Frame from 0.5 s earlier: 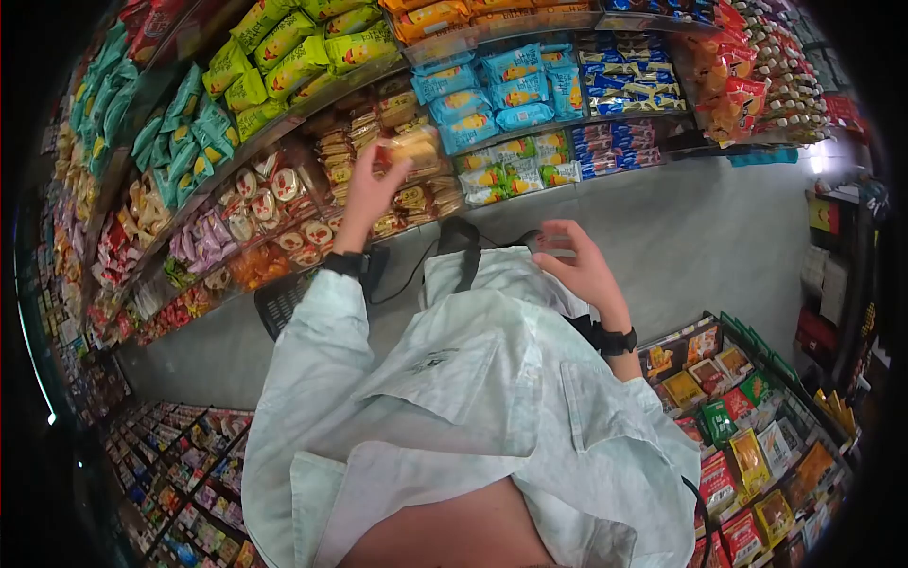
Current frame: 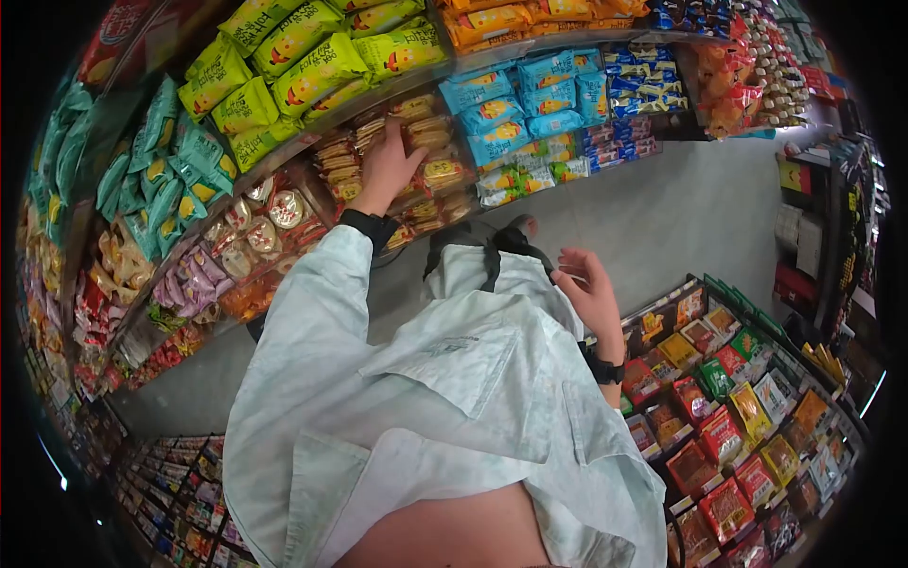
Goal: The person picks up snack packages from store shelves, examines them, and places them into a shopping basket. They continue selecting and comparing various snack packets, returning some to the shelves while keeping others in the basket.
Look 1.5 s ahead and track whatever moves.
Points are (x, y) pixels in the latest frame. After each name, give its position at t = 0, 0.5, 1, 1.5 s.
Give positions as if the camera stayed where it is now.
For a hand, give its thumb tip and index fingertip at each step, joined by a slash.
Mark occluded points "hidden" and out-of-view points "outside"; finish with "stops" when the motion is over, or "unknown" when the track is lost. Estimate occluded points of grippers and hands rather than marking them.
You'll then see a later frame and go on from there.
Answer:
right hand: (555, 275)/(564, 254) (558, 241)/(562, 222) (581, 196)/(578, 177) (565, 224)/(565, 208)

